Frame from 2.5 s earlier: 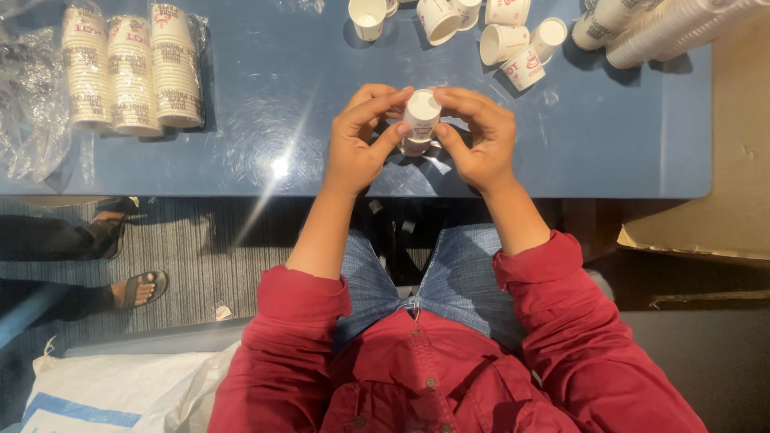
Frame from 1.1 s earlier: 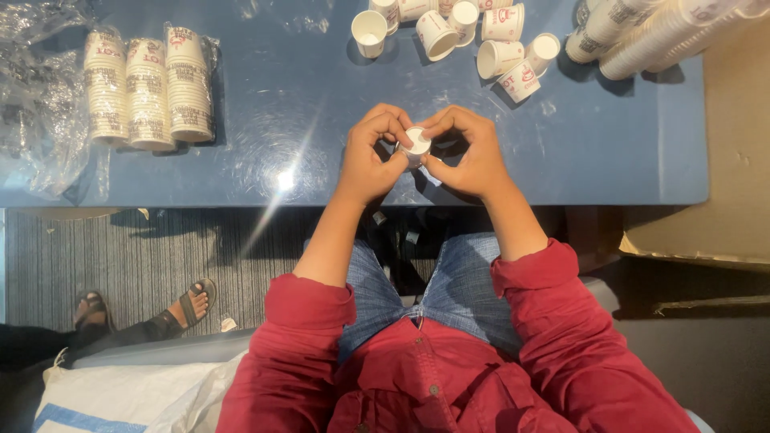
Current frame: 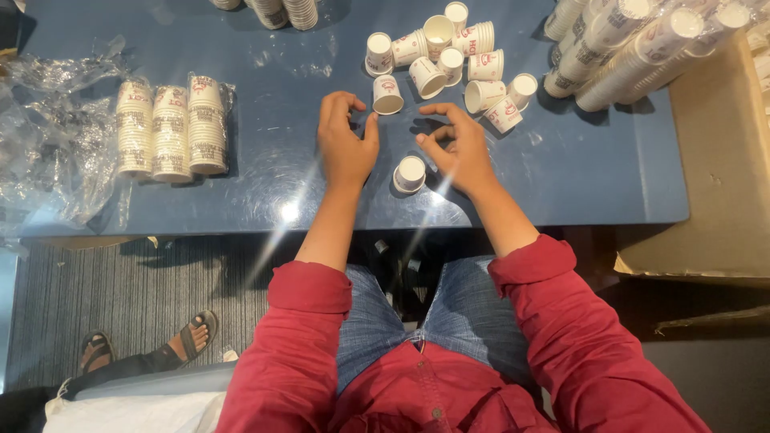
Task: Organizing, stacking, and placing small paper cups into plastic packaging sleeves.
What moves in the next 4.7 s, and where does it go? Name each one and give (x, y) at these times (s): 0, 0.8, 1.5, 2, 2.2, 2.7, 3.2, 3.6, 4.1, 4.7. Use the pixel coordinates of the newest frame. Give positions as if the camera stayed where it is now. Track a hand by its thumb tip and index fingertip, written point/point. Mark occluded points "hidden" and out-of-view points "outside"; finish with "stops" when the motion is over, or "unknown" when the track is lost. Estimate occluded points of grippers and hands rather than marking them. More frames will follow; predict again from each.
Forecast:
white paper cup with red print: (386, 94) (402, 101) (432, 111) (423, 138) (419, 151) (417, 170) stops
white paper cup with red print: (426, 77) (426, 77) (426, 77) (426, 77) (426, 77) (426, 77) (426, 77) (426, 77) (426, 77) (408, 95)
left hand: (375, 118)/(366, 110) (386, 129)/(387, 123) (385, 145)/(404, 127) (410, 159)/(406, 136) (406, 167)/(402, 148) (406, 177)/(413, 161) (406, 180)/(407, 171) (406, 180)/(408, 177) (378, 115)/(373, 100) (406, 118)/(391, 76)
right hand: (419, 140)/(424, 115) (426, 140)/(419, 111) (434, 131)/(444, 97) (428, 161)/(434, 127) (424, 170)/(427, 137) (427, 179)/(424, 146) (425, 184)/(425, 163) (424, 188)/(421, 173) (434, 129)/(440, 100) (427, 119)/(428, 96)

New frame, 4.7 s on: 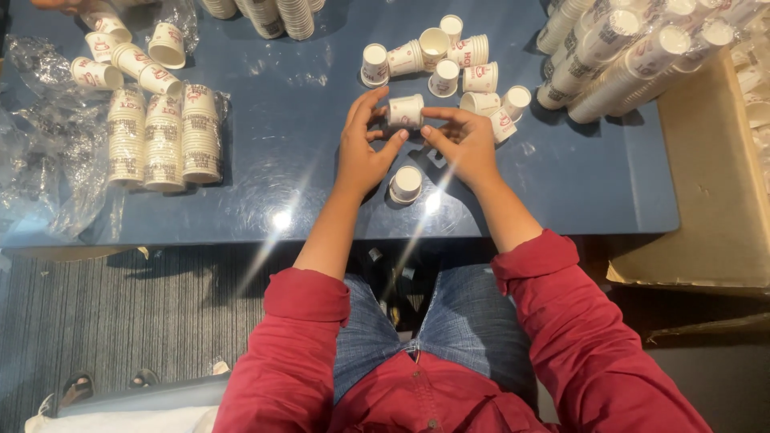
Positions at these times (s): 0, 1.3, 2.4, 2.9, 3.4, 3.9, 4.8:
white paper cup with red print: (405, 111) (392, 107) (414, 142) (416, 165) (411, 177) (412, 179) (411, 171)
left hand: (403, 132)/(388, 92) (392, 122)/(371, 99) (402, 145)/(397, 127) (406, 172)/(403, 150) (400, 183)/(404, 171) (397, 192)/(403, 179) (399, 128)/(393, 86)
right hand: (423, 133)/(424, 111) (424, 137)/(426, 115) (430, 143)/(434, 131) (426, 175)/(429, 150) (419, 187)/(421, 167) (421, 194)/(420, 177) (419, 127)/(427, 85)

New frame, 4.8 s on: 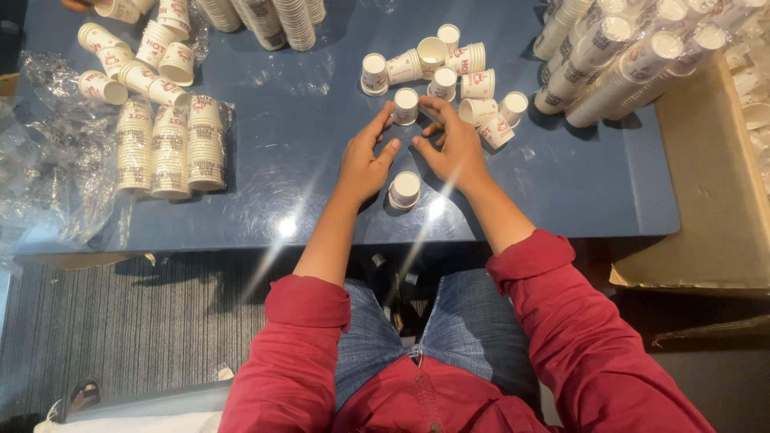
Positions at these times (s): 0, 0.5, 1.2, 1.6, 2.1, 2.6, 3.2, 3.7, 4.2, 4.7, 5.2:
white paper cup with red print: (405, 106) (420, 120) (416, 126) (417, 130) (420, 138) (428, 160) (412, 169) (409, 177) (409, 177) (407, 180) (403, 185)
left hand: (396, 142)/(389, 101) (399, 151)/(400, 113) (401, 146)/(401, 129) (402, 149)/(402, 133) (400, 148)/(400, 132) (385, 157)/(384, 156) (403, 181)/(403, 158) (401, 181)/(403, 163) (405, 180)/(403, 165) (401, 176)/(400, 168) (397, 175)/(399, 159)
right hand: (416, 141)/(424, 99) (419, 138)/(434, 104) (426, 137)/(435, 113) (423, 145)/(439, 104) (417, 150)/(428, 114) (431, 171)/(440, 138) (414, 181)/(421, 150) (412, 188)/(418, 166) (413, 187)/(420, 169) (416, 175)/(413, 171) (428, 164)/(422, 149)

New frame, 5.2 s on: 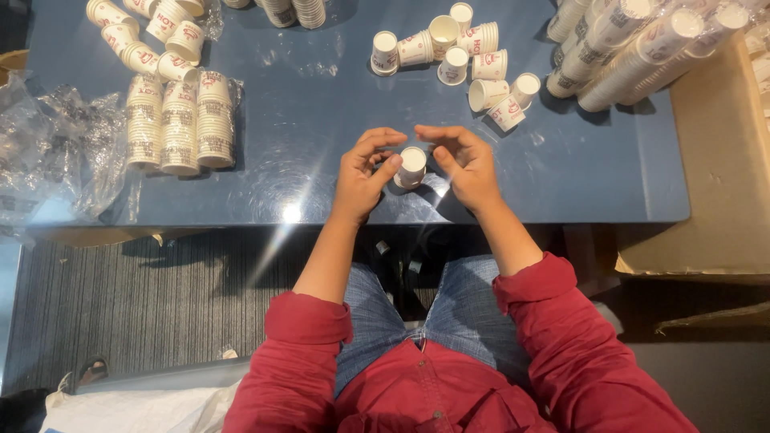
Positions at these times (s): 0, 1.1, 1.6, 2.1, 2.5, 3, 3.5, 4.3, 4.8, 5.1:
white paper cup with red print: (452, 66) (438, 78) (414, 108) (425, 102) (419, 119) (413, 143) (413, 158) stops
left hand: (401, 160)/(404, 144) (384, 114)/(383, 100) (392, 124)/(397, 95) (396, 126)/(405, 106) (405, 133)/(402, 119) (404, 153)/(402, 127) (406, 164)/(410, 141) (408, 161)/(405, 155) (410, 160)/(403, 155) (383, 136)/(391, 120)
right hand: (434, 149)/(427, 133) (437, 86)/(446, 62) (410, 129)/(420, 96) (428, 107)/(432, 81) (425, 124)/(433, 94) (417, 155)/(426, 125) (414, 170)/(424, 150) (413, 177)/(422, 158) (414, 176)/(413, 147) (494, 126)/(512, 113)

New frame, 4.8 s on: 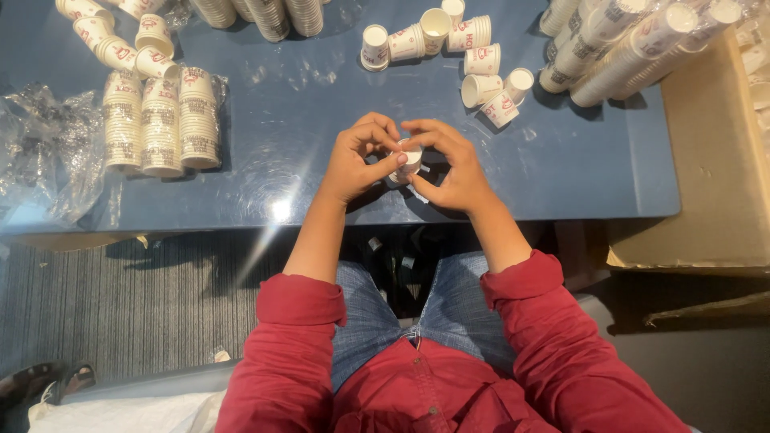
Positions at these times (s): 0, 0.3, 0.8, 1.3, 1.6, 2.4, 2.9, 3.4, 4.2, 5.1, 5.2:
white paper cup with red print: (499, 109) (499, 109) (491, 108) (444, 113) (426, 111) (398, 121) (385, 118) (357, 98) (359, 99) (368, 100) (373, 102)
white paper cup with red print: (481, 90) (481, 90) (481, 90) (481, 90) (481, 90) (481, 90) (481, 90) (516, 120) (466, 120) (454, 77) (454, 77)
left hand: (404, 159)/(397, 154) (377, 135)/(384, 119) (380, 129)/(385, 111) (391, 135)/(396, 103) (409, 153)/(409, 109) (397, 139)/(383, 108) (387, 136)/(378, 113) (354, 109)/(352, 98) (355, 107)/(357, 102) (361, 109)/(364, 101) (366, 113)/(368, 102)
right hand: (408, 175)/(406, 146) (487, 123)/(505, 111) (475, 121)/(505, 114) (441, 134)/(466, 110) (427, 131)/(441, 99) (411, 142)/(423, 105) (432, 128)/(446, 108) (507, 122)/(524, 103) (452, 132)/(465, 101) (445, 108)/(461, 105) (439, 112)/(450, 108)

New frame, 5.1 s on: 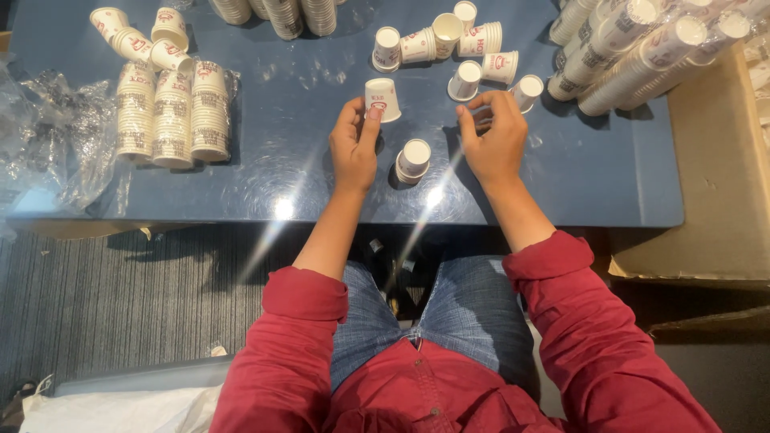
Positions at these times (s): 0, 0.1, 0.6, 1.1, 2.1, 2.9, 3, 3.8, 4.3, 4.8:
white paper cup with red print: (383, 100) (387, 102) (413, 126) (428, 152) (420, 163) stops
white paper cup with red print: (464, 81) (464, 81) (464, 81) (464, 81) (464, 81) (463, 85) (452, 86) (411, 70) (422, 104) (425, 100)
left hand: (375, 108)/(378, 100) (380, 112)/(382, 101) (411, 139)/(402, 118) (421, 158)/(419, 135) (412, 169)/(414, 154) (404, 110)/(401, 84) (409, 115)/(406, 82) (408, 110)/(395, 69) (411, 120)/(410, 76) (425, 120)/(413, 92)
right hand: (457, 111)/(473, 108) (451, 114)/(462, 110) (427, 150)/(435, 123) (434, 166)/(445, 133) (431, 176)/(431, 156) (447, 111)/(454, 80) (440, 117)/(443, 91) (422, 121)/(436, 72) (414, 130)/(423, 64) (422, 113)/(427, 79)

